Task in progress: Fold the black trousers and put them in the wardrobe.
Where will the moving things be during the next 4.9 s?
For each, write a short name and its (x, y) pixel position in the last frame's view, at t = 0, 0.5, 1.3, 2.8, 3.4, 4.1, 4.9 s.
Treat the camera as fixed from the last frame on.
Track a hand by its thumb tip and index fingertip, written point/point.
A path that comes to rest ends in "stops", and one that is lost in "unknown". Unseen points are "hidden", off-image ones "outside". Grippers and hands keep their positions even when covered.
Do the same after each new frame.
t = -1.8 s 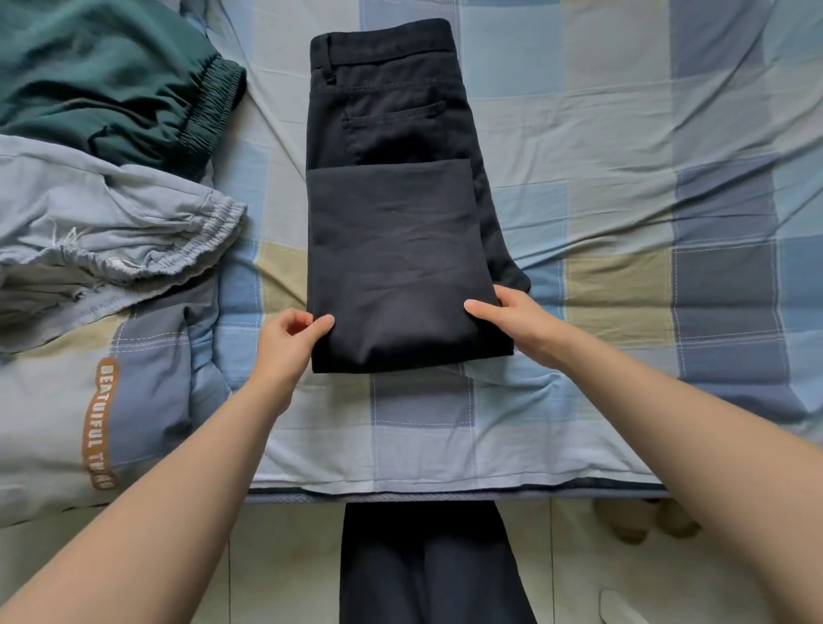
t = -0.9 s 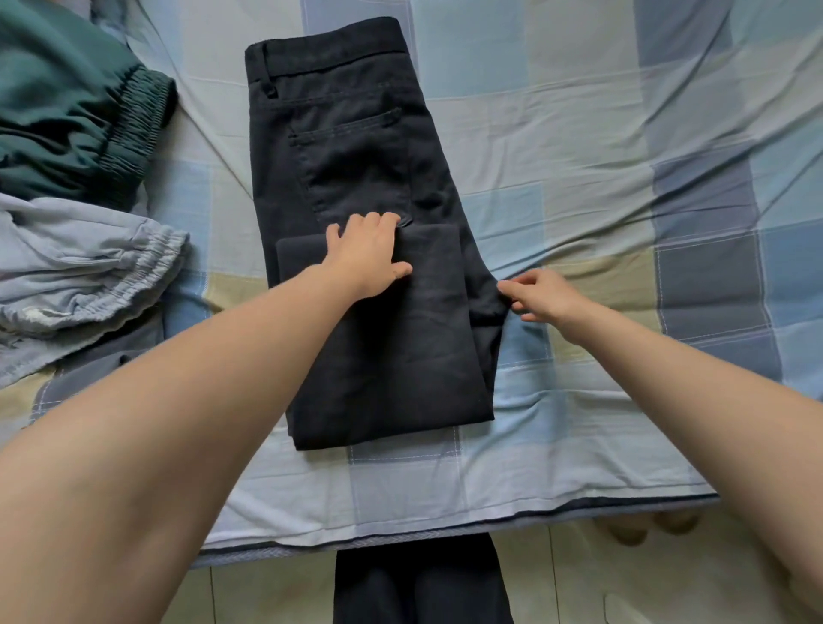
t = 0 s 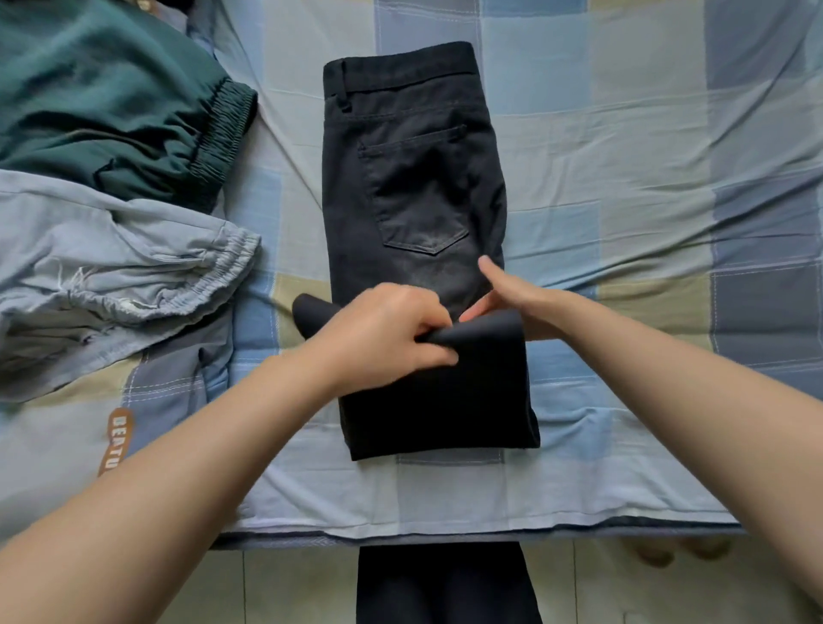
black trousers: (418, 257) (422, 254) (421, 250) (429, 291) (434, 310) hidden hidden
left hand: (457, 353)/(431, 346) (364, 284)/(343, 253) (353, 304)/(399, 293) (370, 368)/(361, 356) (377, 318)/(343, 297) outside/(357, 530) unknown
right hand: (476, 261)/(462, 323) (496, 289)/(487, 318) (505, 280)/(450, 291) (525, 324)/(546, 299) (502, 293)/(512, 251) outside unknown

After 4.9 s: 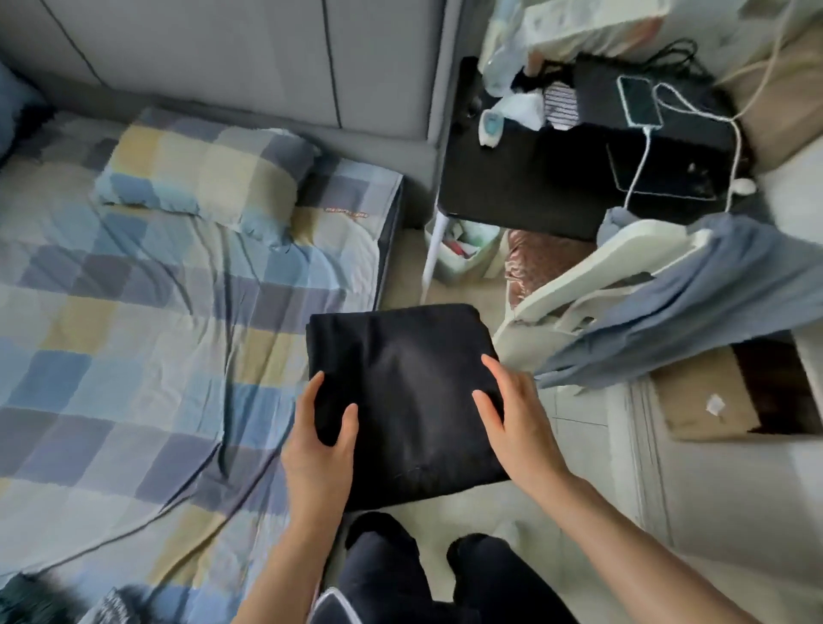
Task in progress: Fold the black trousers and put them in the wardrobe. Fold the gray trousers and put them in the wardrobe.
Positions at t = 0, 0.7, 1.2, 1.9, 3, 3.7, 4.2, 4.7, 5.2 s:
black trousers: (405, 403) outside outside outside outside stops
gray denim trousers: (688, 296) (688, 296) (688, 296) (688, 296) (688, 296) (688, 296) (683, 273) (677, 277) (768, 225)
left hand: (352, 409)/(323, 376) (821, 455)/(805, 394) outside outside outside outside (701, 214)/(682, 235) (694, 219)/(679, 222) (798, 160)/(766, 138)
right hand: (477, 393)/(483, 355) outside outside outside outside outside (810, 229)/(808, 243) (791, 230)/(814, 236) outside

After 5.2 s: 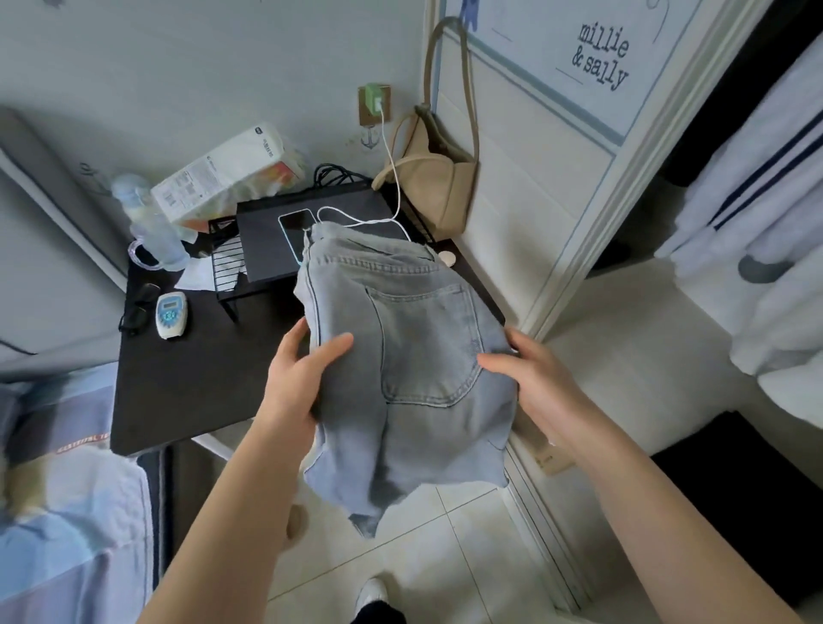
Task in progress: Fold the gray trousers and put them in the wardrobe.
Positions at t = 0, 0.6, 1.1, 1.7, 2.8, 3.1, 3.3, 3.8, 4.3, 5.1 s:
gray denim trousers: (405, 367) (307, 523) outside hidden outside hidden outside outside outside outside
left hand: (349, 340)/(328, 313) outside unknown
right hand: (475, 361)/(466, 340) (417, 419)/(384, 428) outside unknown

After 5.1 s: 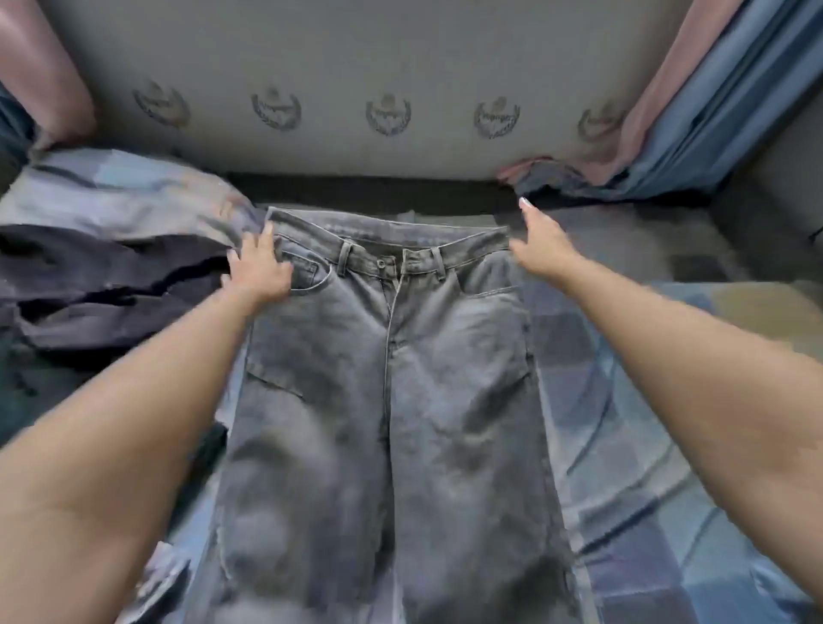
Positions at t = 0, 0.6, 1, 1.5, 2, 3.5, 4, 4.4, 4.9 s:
gray denim trousers: (390, 412) (389, 485) (400, 499) (414, 552) (397, 544) (393, 533) (397, 527) (383, 507) (327, 495)
left hand: (283, 263)/(262, 225) (354, 512)/(351, 473) (402, 597)/(394, 557) outside outside outside (465, 547)/(466, 555) (442, 573)/(434, 518) (240, 539)/(279, 496)
right hand: (512, 240)/(527, 201) (517, 490)/(535, 491) (565, 538)/(565, 555) outside outside (559, 591)/(584, 581) (514, 618)/(505, 592) (462, 453)/(470, 450) (340, 361)/(344, 353)

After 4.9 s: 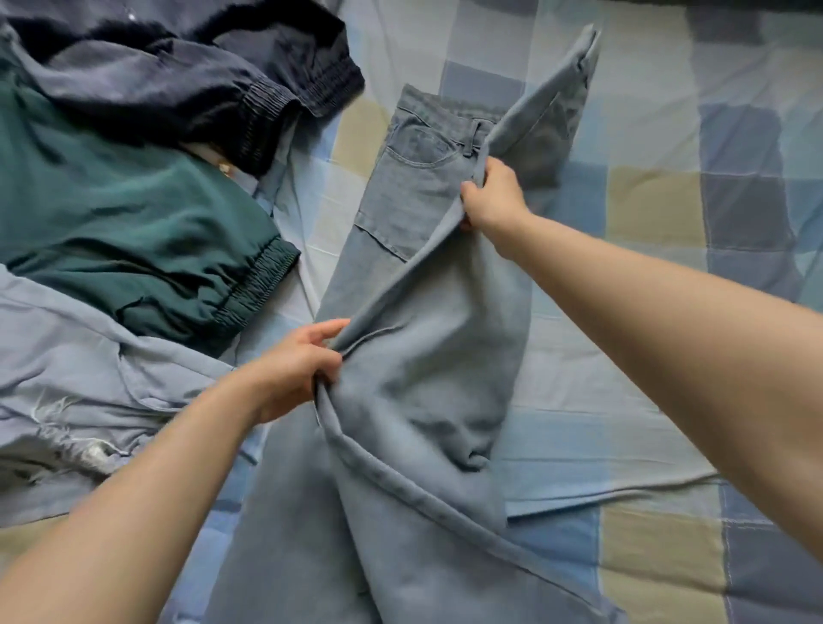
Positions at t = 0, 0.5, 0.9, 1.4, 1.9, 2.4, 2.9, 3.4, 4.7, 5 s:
gray denim trousers: (424, 354) (418, 341) (408, 333) (414, 325) (427, 328) (436, 316) (432, 318) (426, 330) (407, 418) (396, 430)
left hand: (335, 384)/(379, 343) (344, 355)/(344, 377) (296, 360)/(290, 366) (300, 375)/(284, 388) (332, 304)/(341, 271) (346, 317)/(350, 292) (341, 317)/(344, 288) (340, 318)/(346, 285) (295, 478)/(281, 476) (301, 498)/(308, 497)
right hand: (467, 184)/(468, 176) (445, 195)/(412, 180) (402, 171)/(392, 161) (445, 196)/(420, 148) (405, 180)/(373, 162) (398, 148)/(377, 142) (495, 172)/(503, 192) (524, 242)/(513, 266) (476, 431)/(477, 456) (472, 529)/(471, 510)

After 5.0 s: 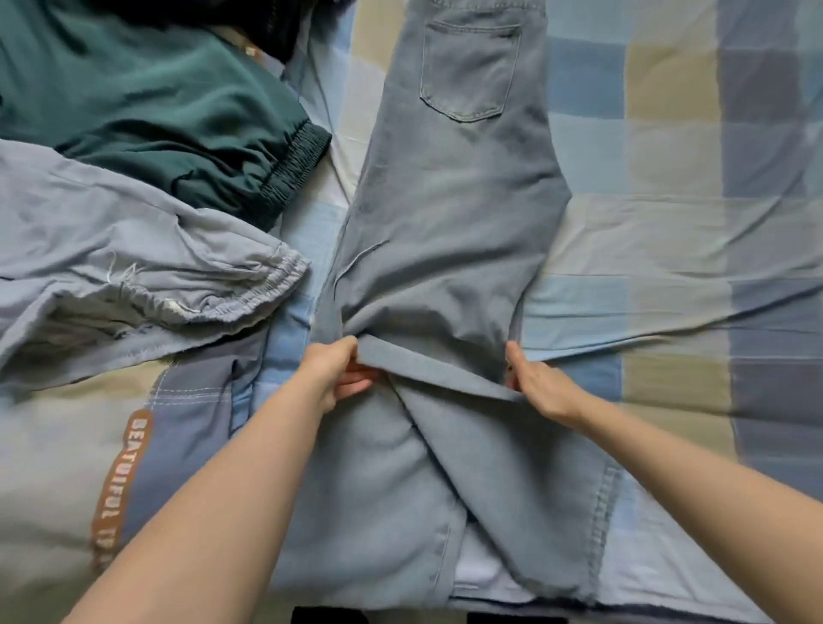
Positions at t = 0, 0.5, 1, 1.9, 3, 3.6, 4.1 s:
gray denim trousers: (437, 289) (423, 312) (424, 314) (422, 311) (413, 338) (404, 416) (405, 452)
left hand: (358, 349)/(363, 350) (363, 456)/(359, 440) (338, 535)/(348, 528) (266, 534)/(272, 528) (277, 530)/(256, 560) outside/(297, 607) outside
right hand: (511, 367)/(507, 360) (356, 603)/(339, 601) (475, 470)/(473, 492) (443, 569)/(447, 579) (444, 526)/(441, 537) outside outside

